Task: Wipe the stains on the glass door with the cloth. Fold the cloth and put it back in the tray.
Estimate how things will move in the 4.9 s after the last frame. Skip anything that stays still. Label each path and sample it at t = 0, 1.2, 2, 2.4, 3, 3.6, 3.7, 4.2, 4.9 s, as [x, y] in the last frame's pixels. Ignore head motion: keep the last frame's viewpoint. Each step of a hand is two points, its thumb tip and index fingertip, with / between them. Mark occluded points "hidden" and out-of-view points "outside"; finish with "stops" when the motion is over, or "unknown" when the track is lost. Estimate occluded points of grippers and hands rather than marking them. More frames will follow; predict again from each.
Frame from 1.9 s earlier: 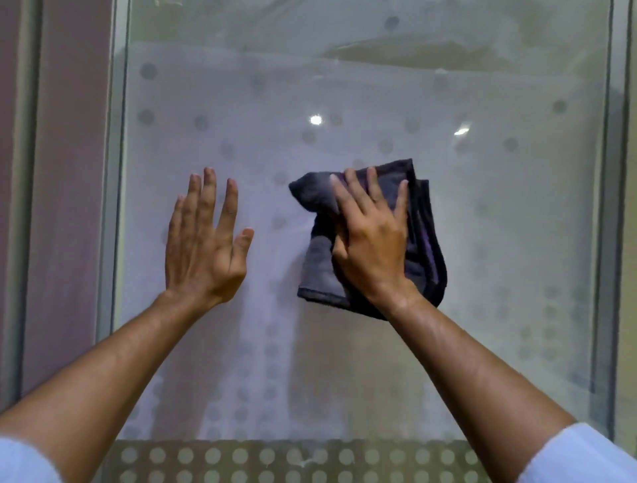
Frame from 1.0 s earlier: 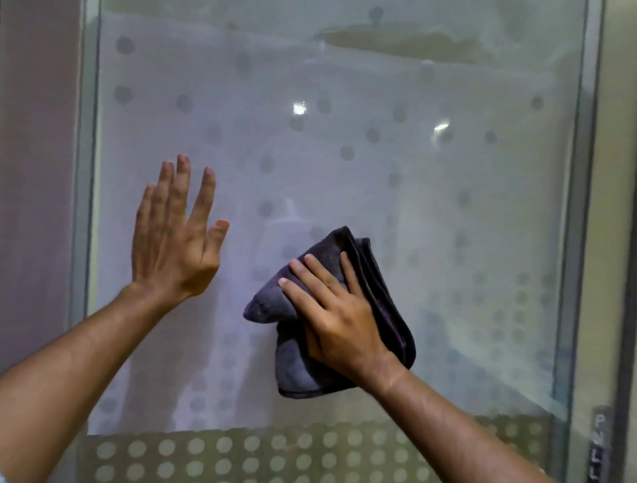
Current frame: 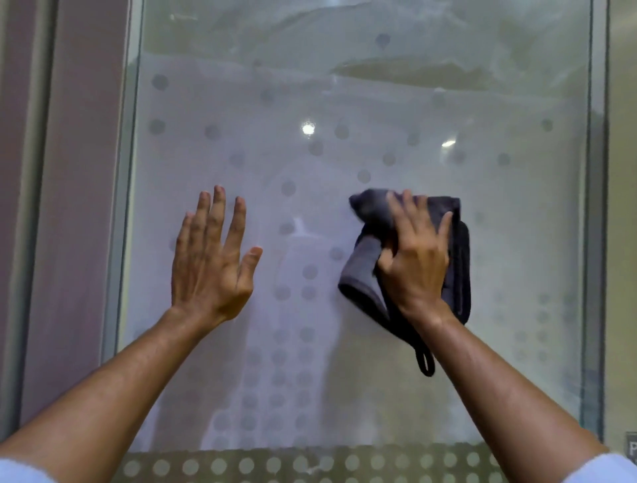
dark purple-grey cloth: [410, 264] [376, 313] [375, 315] [373, 315] [400, 366] [514, 463] outside outside hidden
left hand: [254, 248]/[235, 195] [256, 251]/[238, 203] [336, 258]/[327, 246] [333, 257]/[344, 241] [346, 294]/[348, 283] [445, 377]/[439, 363] [480, 397]/[471, 379] outside outside
right hand: [395, 241]/[396, 189] [358, 297]/[358, 249] [416, 261]/[420, 236] [415, 260]/[424, 251] [454, 311]/[466, 301] [596, 406]/[598, 396] outside outside unknown

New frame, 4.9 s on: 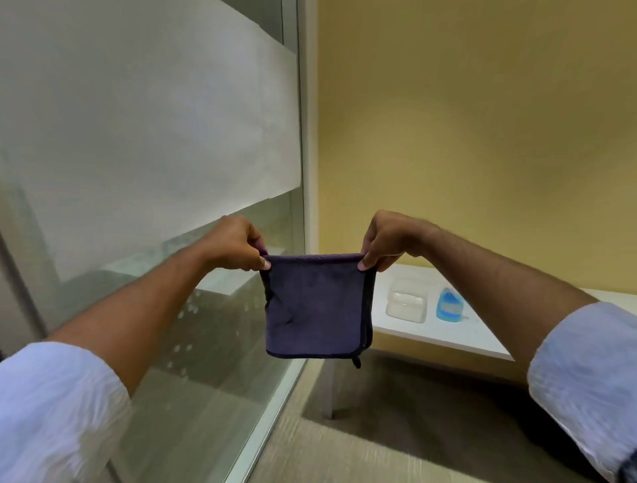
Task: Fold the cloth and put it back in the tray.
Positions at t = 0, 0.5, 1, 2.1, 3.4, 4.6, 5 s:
dark purple-grey cloth: [317, 306] [355, 273] [395, 263] [399, 219] [413, 214] [409, 208] [411, 218]
left hand: [266, 267]/[262, 260] [323, 245]/[322, 240] [369, 238]/[369, 234] [396, 203]/[398, 200] [408, 198]/[413, 188] [390, 196]/[392, 189] [394, 210]/[396, 203]
right hand: [364, 269]/[365, 261] [395, 253]/[395, 248] [424, 252]/[401, 248] [410, 202]/[404, 194] [417, 204]/[414, 193] [424, 219]/[423, 216] [428, 218]/[426, 217]

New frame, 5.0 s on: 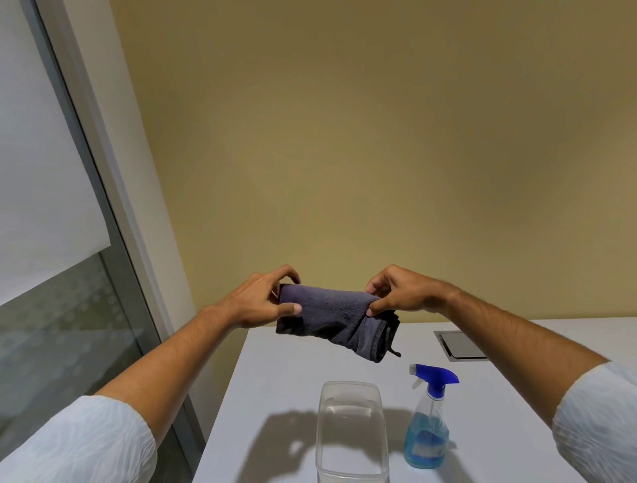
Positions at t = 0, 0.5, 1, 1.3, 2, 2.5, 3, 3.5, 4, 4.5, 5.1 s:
dark purple-grey cloth: [336, 319] [342, 339] [335, 363] [332, 372] [353, 402] [352, 412] [355, 409] [354, 407] [346, 410] stops
blue spray bottle: [428, 424] [428, 424] [428, 424] [428, 424] [428, 424] [428, 424] [428, 424] [428, 424] [428, 424] [426, 421] [427, 404]
left hand: [297, 308]/[299, 287] [302, 325]/[296, 320] [299, 347]/[296, 346] [305, 358]/[305, 360] [330, 391]/[329, 391] [332, 403]/[332, 397] [350, 418]/[337, 372] [377, 436]/[362, 393] [422, 444]/[404, 409] [421, 437]/[410, 414] [420, 416]/[408, 395]
right hand: [372, 313]/[366, 307] [372, 328]/[371, 317] [364, 350]/[368, 342] [362, 358]/[363, 357] [367, 385]/[371, 389] [364, 395]/[371, 388] [348, 405]/[367, 372] [370, 435]/[382, 396] [446, 447]/[447, 422] [434, 437]/[437, 413] [437, 421]/[438, 397]

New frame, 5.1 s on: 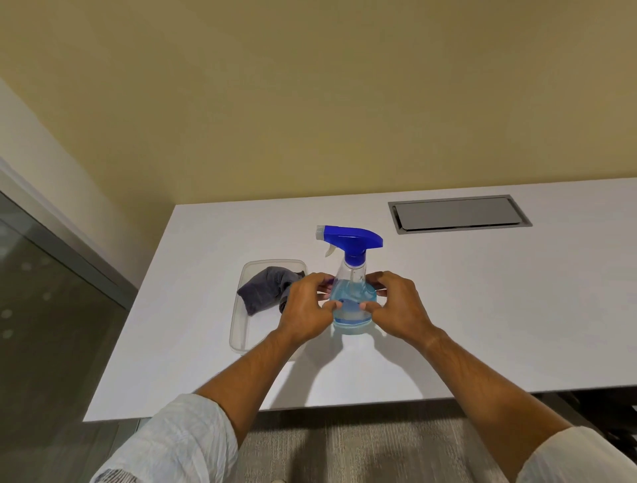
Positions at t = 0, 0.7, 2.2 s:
blue spray bottle: [352, 285] [265, 267] [261, 314]
left hand: [339, 299]/[331, 277] [252, 286]/[245, 262] [255, 328]/[248, 300]
right hand: [358, 303]/[365, 277] [273, 288]/[281, 257] [264, 330]/[274, 304]

